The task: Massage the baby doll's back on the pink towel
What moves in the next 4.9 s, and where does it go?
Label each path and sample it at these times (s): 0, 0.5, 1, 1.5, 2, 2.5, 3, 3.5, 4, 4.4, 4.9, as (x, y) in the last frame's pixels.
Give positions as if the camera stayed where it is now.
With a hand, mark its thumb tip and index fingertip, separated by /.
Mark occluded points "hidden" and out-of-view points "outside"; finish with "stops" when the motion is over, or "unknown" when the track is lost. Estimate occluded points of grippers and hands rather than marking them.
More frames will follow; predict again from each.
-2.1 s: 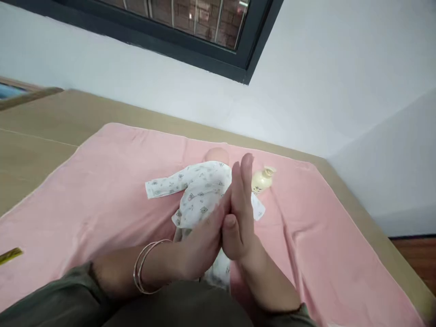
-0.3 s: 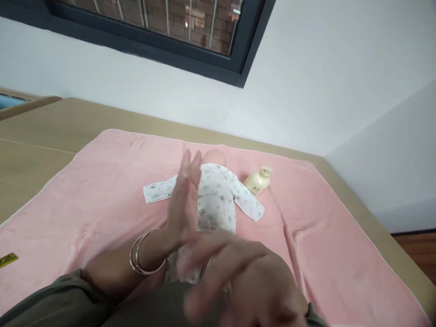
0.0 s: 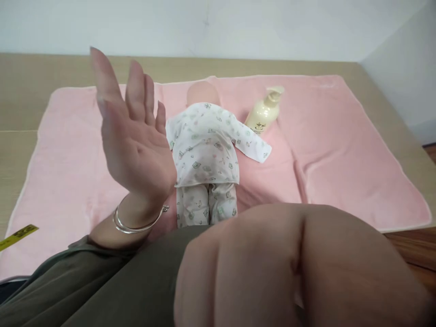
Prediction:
baby doll in white patterned pajamas: (204, 154) (204, 154) (204, 154) (196, 162) (204, 165) (203, 167) (204, 167) stops
left hand: (94, 105)/(101, 51) (100, 105)/(111, 63) (119, 90)/(117, 61) (179, 115)/(183, 102) (189, 122)/(196, 114) (191, 123)/(196, 114) (199, 127)/(198, 119) stops

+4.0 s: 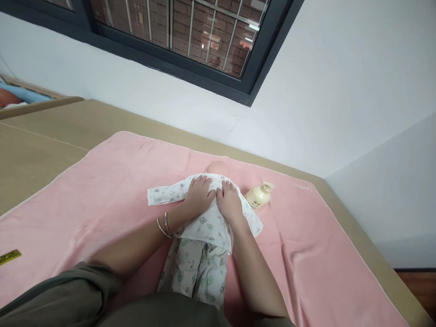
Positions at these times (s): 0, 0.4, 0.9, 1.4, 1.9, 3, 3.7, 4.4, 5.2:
left hand: (211, 189)/(211, 180) (211, 189)/(212, 180) (211, 189)/(213, 180) (211, 189)/(212, 180) (211, 189)/(211, 180) (211, 189)/(211, 181) (212, 190)/(212, 190) stops
right hand: (219, 189)/(221, 182) (219, 188)/(223, 181) (219, 187)/(223, 180) (219, 188)/(223, 180) (220, 187)/(220, 181) (219, 192)/(216, 192) (218, 192)/(216, 194) (218, 193)/(218, 193) (214, 195)/(214, 195)

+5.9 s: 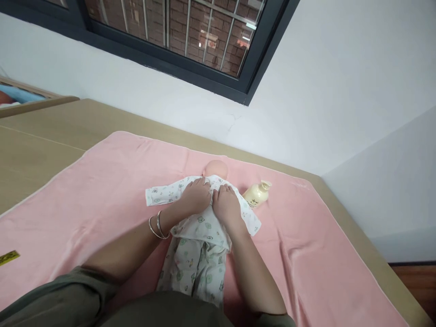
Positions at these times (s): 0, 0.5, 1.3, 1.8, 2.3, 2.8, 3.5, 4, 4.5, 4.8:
baby doll in white patterned pajamas: (203, 224) (202, 224) (203, 223) (201, 225) (202, 223) (200, 223) (200, 222) (205, 233) stops
left hand: (207, 192)/(209, 190) (206, 190)/(207, 193) (210, 190)/(209, 191) (211, 188)/(209, 187) (210, 187)/(209, 180) (204, 173)/(208, 174) (207, 173)/(212, 179) (224, 179)/(229, 178) (246, 167)/(258, 174) (240, 179)/(256, 184)
right hand: (216, 189)/(218, 188) (215, 192)/(214, 192) (217, 189)/(217, 191) (216, 190)/(217, 190) (218, 187)/(218, 184) (209, 190)/(209, 180) (208, 190)/(211, 178) (220, 191)/(212, 180) (262, 182)/(263, 172) (251, 178)/(253, 174)

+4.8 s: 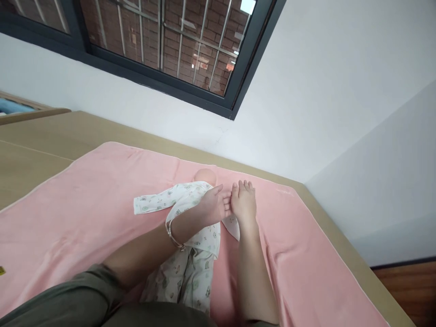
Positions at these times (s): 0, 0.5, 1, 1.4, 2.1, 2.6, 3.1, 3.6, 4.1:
baby doll in white patterned pajamas: (195, 238) (195, 238) (195, 238) (195, 238) (195, 238) (195, 238) (195, 238) (195, 238) (191, 228)
left hand: (225, 184)/(240, 189) (199, 175)/(206, 183) (189, 172)/(200, 178) (209, 210)/(228, 195) unknown
right hand: (235, 184)/(238, 180) (191, 186)/(196, 170) (184, 216)/(179, 187) (201, 219)/(218, 180) (161, 283)/(186, 200) (123, 276)/(171, 193) (202, 244)/(210, 188) (171, 215)/(172, 185) (206, 198)/(209, 188)

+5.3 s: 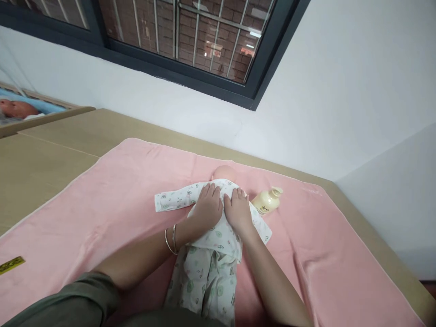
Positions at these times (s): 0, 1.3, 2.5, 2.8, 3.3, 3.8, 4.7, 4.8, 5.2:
left hand: (218, 197)/(220, 186) (219, 196)/(218, 189) (220, 201)/(221, 190) (215, 188)/(215, 187) (221, 197)/(221, 188) (218, 195)/(219, 191) (218, 197)/(219, 194) (221, 201)/(221, 191) (216, 192)/(215, 191)
right hand: (227, 193)/(234, 187) (225, 196)/(230, 189) (225, 194)/(227, 190) (223, 200)/(225, 202) (228, 193)/(227, 193) (225, 195)/(226, 194) (223, 195)/(229, 191) (226, 192)/(230, 191) (218, 204)/(225, 196)

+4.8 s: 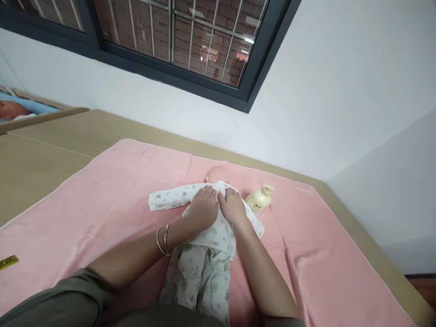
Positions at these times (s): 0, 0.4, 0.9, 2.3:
left hand: (215, 199)/(216, 191) (210, 191)/(210, 190) (212, 192)/(210, 184) (216, 171)/(222, 169)
right hand: (220, 191)/(224, 190) (212, 202)/(219, 194) (218, 192)/(225, 191) (227, 194)/(224, 180)

